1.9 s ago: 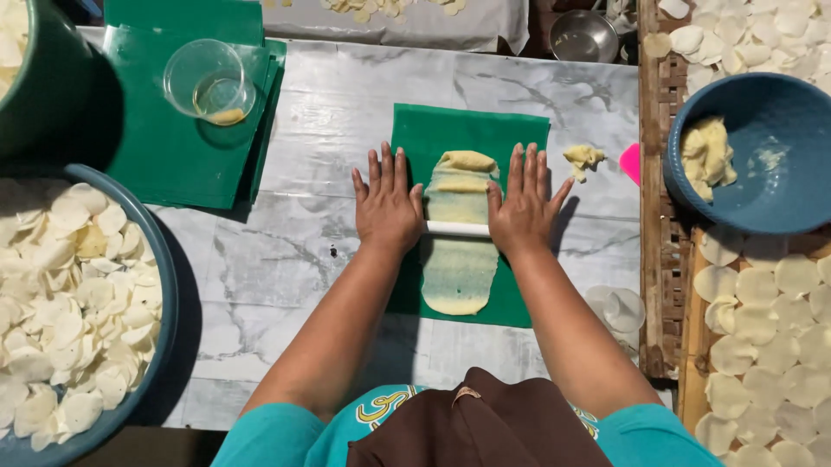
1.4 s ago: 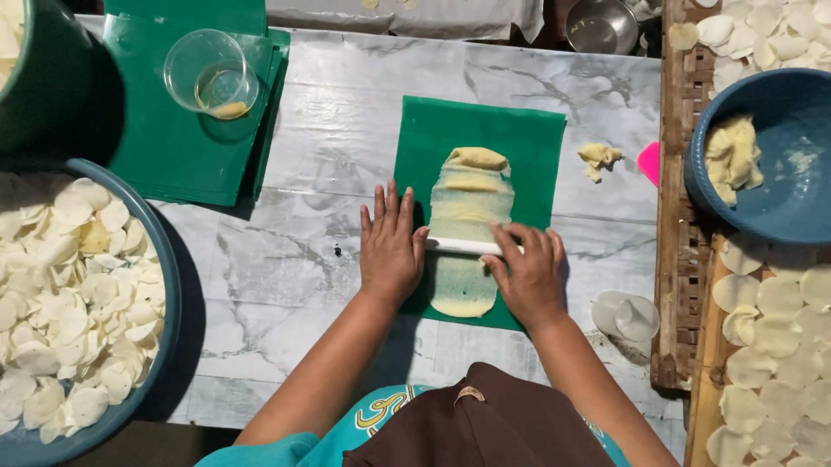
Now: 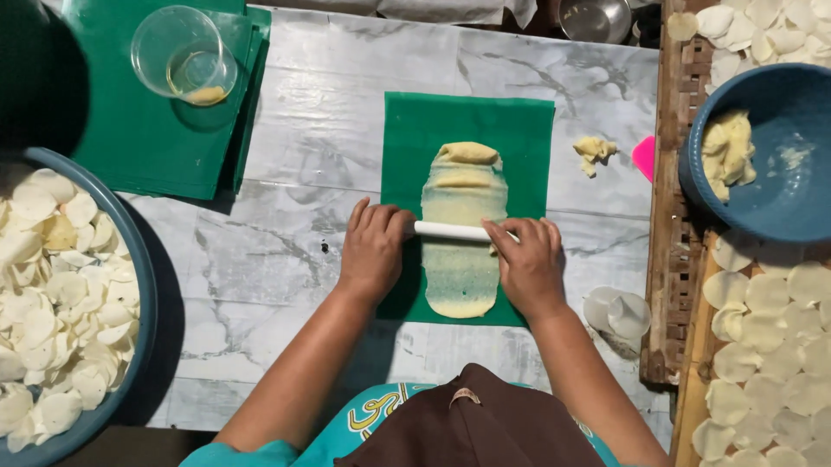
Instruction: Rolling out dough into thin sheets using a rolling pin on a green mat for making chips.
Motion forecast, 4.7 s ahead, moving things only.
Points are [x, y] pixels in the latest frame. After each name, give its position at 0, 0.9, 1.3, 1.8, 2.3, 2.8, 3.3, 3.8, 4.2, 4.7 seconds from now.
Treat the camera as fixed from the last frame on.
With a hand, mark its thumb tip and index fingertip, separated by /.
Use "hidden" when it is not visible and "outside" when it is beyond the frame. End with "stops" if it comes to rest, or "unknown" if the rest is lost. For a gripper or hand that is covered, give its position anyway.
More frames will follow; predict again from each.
white rolling pin: [454, 232] [462, 164] [479, 199] [485, 235] [467, 173] [464, 176] [472, 192] [468, 214] [461, 230] [462, 251]
left hand: [413, 228]/[412, 217] [433, 126]/[408, 93] [436, 153]/[439, 124] [457, 188]/[467, 178] [435, 147]/[431, 113] [428, 143]/[417, 105] [435, 137]/[409, 102] [427, 162]/[403, 122] [422, 209]/[410, 168] [421, 218]/[407, 178]
right hand: [494, 245]/[482, 223] [481, 143]/[509, 106] [490, 223]/[488, 194] [520, 255]/[508, 231] [492, 173]/[507, 135] [491, 155]/[520, 123] [510, 144]/[539, 109] [511, 170]/[538, 140] [501, 216]/[517, 180] [500, 227]/[513, 193]

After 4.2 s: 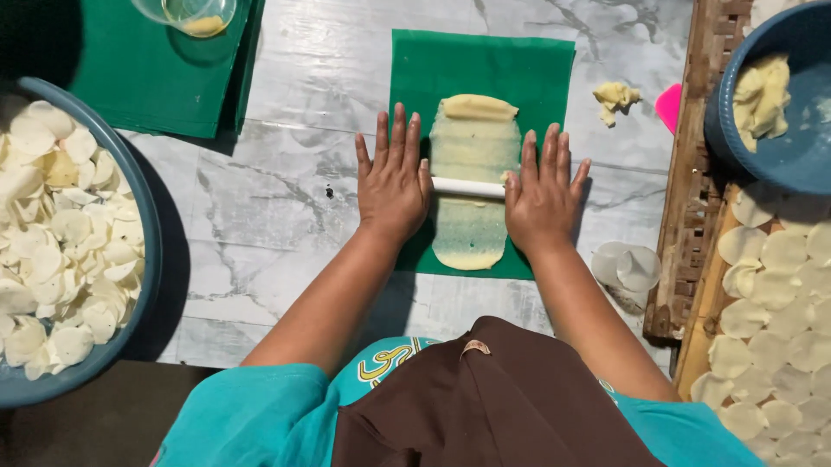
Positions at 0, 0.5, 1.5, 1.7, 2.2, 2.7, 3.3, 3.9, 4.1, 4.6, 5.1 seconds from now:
white rolling pin: [467, 188] [467, 210] [464, 258] [470, 207] [472, 123] [474, 114] [481, 100] [491, 88] [490, 90] [470, 129] [484, 93]
left hand: [425, 164]/[414, 118] [424, 173]/[410, 129] [410, 253]/[422, 236] [411, 201]/[420, 181] [429, 65]/[406, 19] [425, 118]/[426, 95] [445, 88]/[436, 48] [454, 76]/[438, 26] [446, 86]/[449, 66] [436, 130]/[424, 83] [449, 45]/outside
right hand: [511, 173]/[531, 134] [509, 186]/[525, 148] [513, 271]/[510, 244] [510, 230]/[517, 197] [503, 71]/[541, 23] [516, 136]/[517, 107] [505, 107]/[536, 60] [523, 104]/[539, 61] [538, 115]/[533, 77] [494, 152]/[523, 102] [511, 54]/[554, 10]

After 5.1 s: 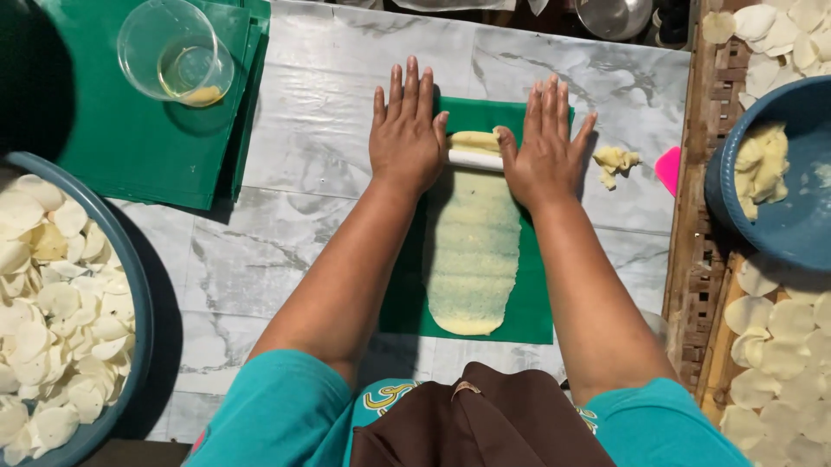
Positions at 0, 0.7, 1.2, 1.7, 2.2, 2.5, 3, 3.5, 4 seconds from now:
white rolling pin: [475, 160] [479, 142] [471, 155] [477, 114] [473, 141] [485, 130] [481, 92] [482, 84] [488, 108]
thin yellow dough sheet: [473, 233] [473, 233] [473, 233] [473, 233] [473, 233] [473, 233] [473, 233] [482, 214] [483, 222]
left hand: [441, 115]/[423, 69] [444, 82]/[420, 37] [443, 134]/[425, 85] [439, 40]/outside [439, 115]/[418, 66] [446, 82]/[423, 37] [448, 46]/[429, 5] [461, 51]/outside [446, 108]/[436, 79]
right hand: [501, 127]/[541, 85] [510, 92]/[542, 51] [502, 150]/[536, 105] [511, 52]/[544, 11] [507, 140]/[529, 101] [537, 116]/[541, 100] [511, 68]/[538, 34] [512, 77]/[539, 28] [533, 138]/[542, 110]

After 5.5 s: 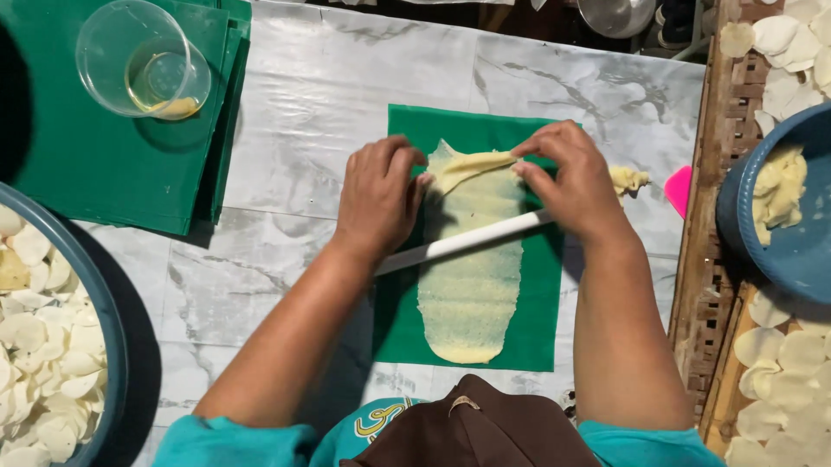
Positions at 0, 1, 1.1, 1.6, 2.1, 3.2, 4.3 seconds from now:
white rolling pin: [462, 241] [449, 160] [453, 168] [463, 143] [467, 116] [457, 126] [460, 106]
thin yellow dough sheet: [471, 256] [471, 223] stops
left hand: [434, 175]/[423, 160] [438, 173]/[435, 128] [434, 187]/[434, 141] [440, 120]/[428, 76] [431, 72]/[412, 32] [415, 120]/[417, 103] [421, 19]/outside
right hand: [514, 168]/[516, 154] [496, 177]/[521, 131] [497, 195]/[524, 151] [505, 132]/[540, 95] [510, 77]/[545, 43] [500, 150]/[493, 116] [512, 60]/[536, 17]

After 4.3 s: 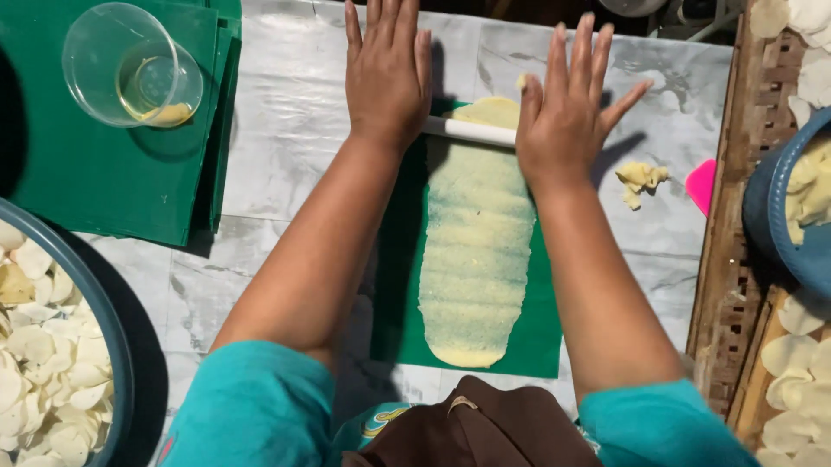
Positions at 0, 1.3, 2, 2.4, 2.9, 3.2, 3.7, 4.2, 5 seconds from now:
white rolling pin: [470, 132] [347, 162] [320, 221] [364, 225] [435, 265] [429, 258] [420, 278] [413, 279] [426, 246]
small yellow dough lump: [640, 179] [612, 211] [411, 280] [423, 274] stops
left hand: [426, 33]/outside [354, 211]/[335, 201] [336, 298]/[328, 289] [368, 300]/[361, 286] [393, 271]/[400, 247] [398, 243]/[385, 202] [373, 272]/[389, 253] [379, 277]/[375, 231] [399, 234]/[391, 188]
right hand: [529, 76]/[558, 27] [613, 223]/[617, 204] [398, 276]/[427, 264] [482, 258]/[473, 255] [471, 274]/[471, 245] [466, 238]/[490, 203] [461, 288]/[459, 260] [449, 278]/[472, 240] [458, 233]/[485, 196]

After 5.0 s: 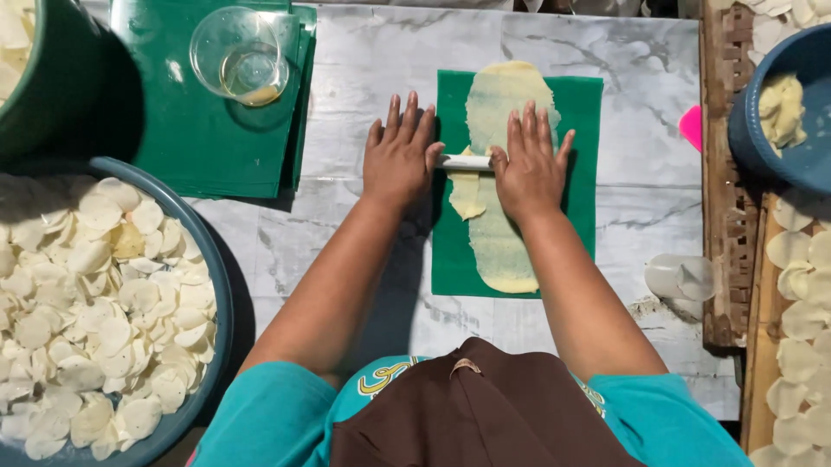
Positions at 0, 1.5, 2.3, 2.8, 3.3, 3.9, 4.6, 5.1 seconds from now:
white rolling pin: [465, 162] [458, 165] [450, 203] [445, 246] [449, 139] [456, 141] [453, 174] [456, 173]
left hand: [442, 145]/[432, 108] [405, 107]/[385, 64] [412, 152]/[394, 107] [384, 245]/[406, 228] [416, 86]/[408, 48] [434, 118]/[414, 72] [396, 197]/[400, 171] [395, 195]/[401, 171]
right hand: [493, 148]/[514, 114] [500, 109]/[526, 70] [484, 162]/[503, 128] [483, 261]/[482, 233] [471, 125]/[496, 77] [472, 112]/[505, 65] [778, 124]/[799, 88] [813, 117]/[808, 113]

